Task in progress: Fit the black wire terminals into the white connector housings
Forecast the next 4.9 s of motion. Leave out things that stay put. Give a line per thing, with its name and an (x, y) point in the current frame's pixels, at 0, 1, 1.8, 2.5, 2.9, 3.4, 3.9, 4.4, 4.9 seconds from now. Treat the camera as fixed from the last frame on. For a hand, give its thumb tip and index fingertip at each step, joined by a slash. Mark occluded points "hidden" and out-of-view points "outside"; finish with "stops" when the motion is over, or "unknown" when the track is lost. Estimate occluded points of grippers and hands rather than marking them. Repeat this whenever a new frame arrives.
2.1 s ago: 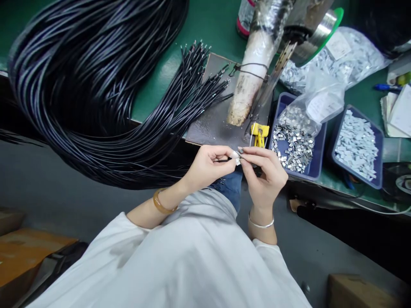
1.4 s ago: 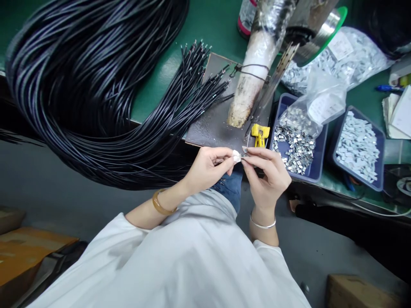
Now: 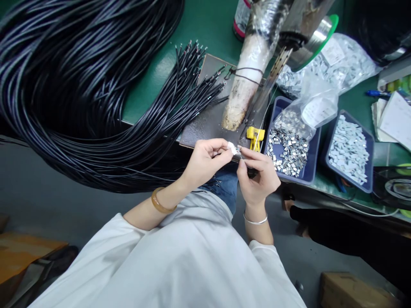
black wire: (218, 152) (221, 145) (222, 147) (220, 147) (220, 144) (216, 149) (214, 152) (213, 155) (217, 153)
small metal connector: (239, 154) (240, 145) (240, 146) (241, 145) (240, 141) (243, 146) (232, 156) (234, 148) (241, 150)
left hand: (240, 152)/(233, 158) (238, 146)/(236, 149) (237, 147)/(236, 150) (239, 148)/(238, 150) (236, 143)/(239, 145) (235, 153)/(235, 153) unknown
right hand: (240, 161)/(241, 162) (242, 154)/(244, 155) (243, 152)/(242, 152) (243, 155)/(244, 154) (241, 150)/(241, 149) (254, 156)/(253, 155) (233, 158)/(232, 157) (265, 156)/(261, 155) (244, 161)/(243, 160)

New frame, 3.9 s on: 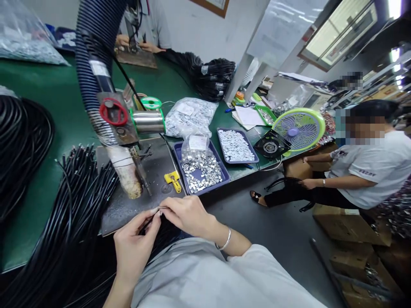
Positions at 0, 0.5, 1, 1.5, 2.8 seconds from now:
black wire: (139, 220) (139, 224) (139, 221) (141, 214) (139, 244)
small metal connector: (159, 210) (155, 204) (158, 204) (156, 199) hidden
right hand: (159, 211)/(162, 209) (172, 199)/(175, 196) (166, 209)/(162, 211) (163, 202)/(159, 204) (206, 177)/(206, 171)

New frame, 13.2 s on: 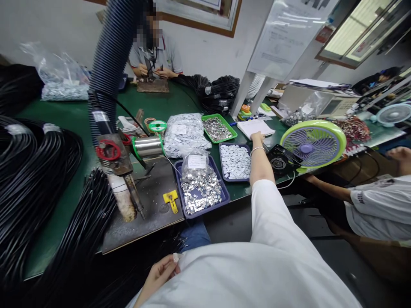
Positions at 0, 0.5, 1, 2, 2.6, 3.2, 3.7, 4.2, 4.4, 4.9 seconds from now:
black wire: (168, 266) (150, 275) hidden hidden hidden hidden hidden hidden hidden hidden
black wire: hidden hidden (105, 224) (176, 264) (120, 261) (136, 250) (139, 251) (133, 252) (129, 258) (131, 260)
small metal connector: hidden hidden hidden hidden (197, 195) (195, 197) (152, 237) (148, 235) (151, 236) (150, 244)
left hand: (175, 255)/(181, 267) (164, 268)/(167, 262) (102, 229)/(102, 223) (186, 265)/(189, 268) (132, 248)/(133, 248) (149, 241)/(154, 238) (152, 243)/(155, 240) (145, 244)/(150, 237) (143, 248)/(148, 246) (149, 257)/(150, 253)
right hand: (248, 126)/(252, 126) (229, 156)/(228, 144) (190, 199)/(191, 199) (195, 198)/(195, 201) (200, 196)/(200, 198) (196, 199)/(198, 202) (154, 237)/(153, 238) (155, 239)/(151, 239) (156, 235)/(152, 236) (152, 245)/(149, 245)

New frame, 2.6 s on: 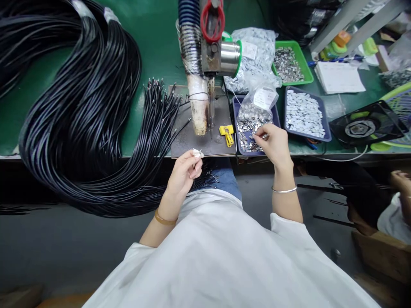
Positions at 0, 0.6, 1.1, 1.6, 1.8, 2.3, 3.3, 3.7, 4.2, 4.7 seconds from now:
black wire: (193, 163) (203, 161) (205, 162) (201, 160) (200, 163) (202, 165) (202, 157) (205, 161) (201, 159) (204, 162)
small metal connector: (253, 135) (256, 135) (217, 154) (215, 151) (217, 153) (216, 159) (217, 153) (216, 156) (223, 151) (218, 154)
left hand: (203, 156)/(201, 158) (217, 156)/(216, 157) (218, 159)/(217, 158) (215, 157)/(214, 155) (217, 158)/(214, 160) (221, 166)/(216, 166) (217, 153)/(214, 156) (217, 160)/(216, 163) (217, 155)/(214, 155) (218, 158)/(211, 161)
right hand: (256, 137)/(256, 139) (256, 137)/(259, 139) (219, 155)/(218, 156) (221, 156)/(218, 155) (221, 154)/(219, 153) (217, 161)/(216, 159) (221, 154)/(219, 154) (219, 159)/(219, 159) (229, 154)/(228, 154) (225, 150)/(227, 153)

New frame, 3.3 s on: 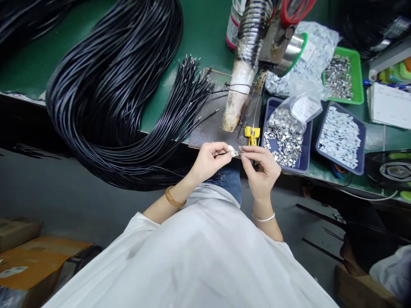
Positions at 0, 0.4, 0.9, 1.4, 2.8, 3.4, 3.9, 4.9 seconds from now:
black wire: (222, 154) (222, 159) (221, 156) (222, 160) (221, 151) (222, 144) stops
small metal connector: (239, 154) (236, 157) (247, 154) (239, 155) (238, 150) (239, 142) stops
left hand: (239, 155)/(234, 157) (236, 162)/(233, 164) (240, 157)/(235, 156) (239, 160)/(230, 161) (240, 150)/(236, 152) (237, 143)/(236, 145) stops
right hand: (243, 157)/(241, 156) (238, 161)/(238, 161) (251, 160)/(250, 159) (248, 154)/(249, 158) (241, 157)/(240, 158) (242, 147)/(241, 148) (240, 147)/(240, 149) (239, 145)/(237, 146)

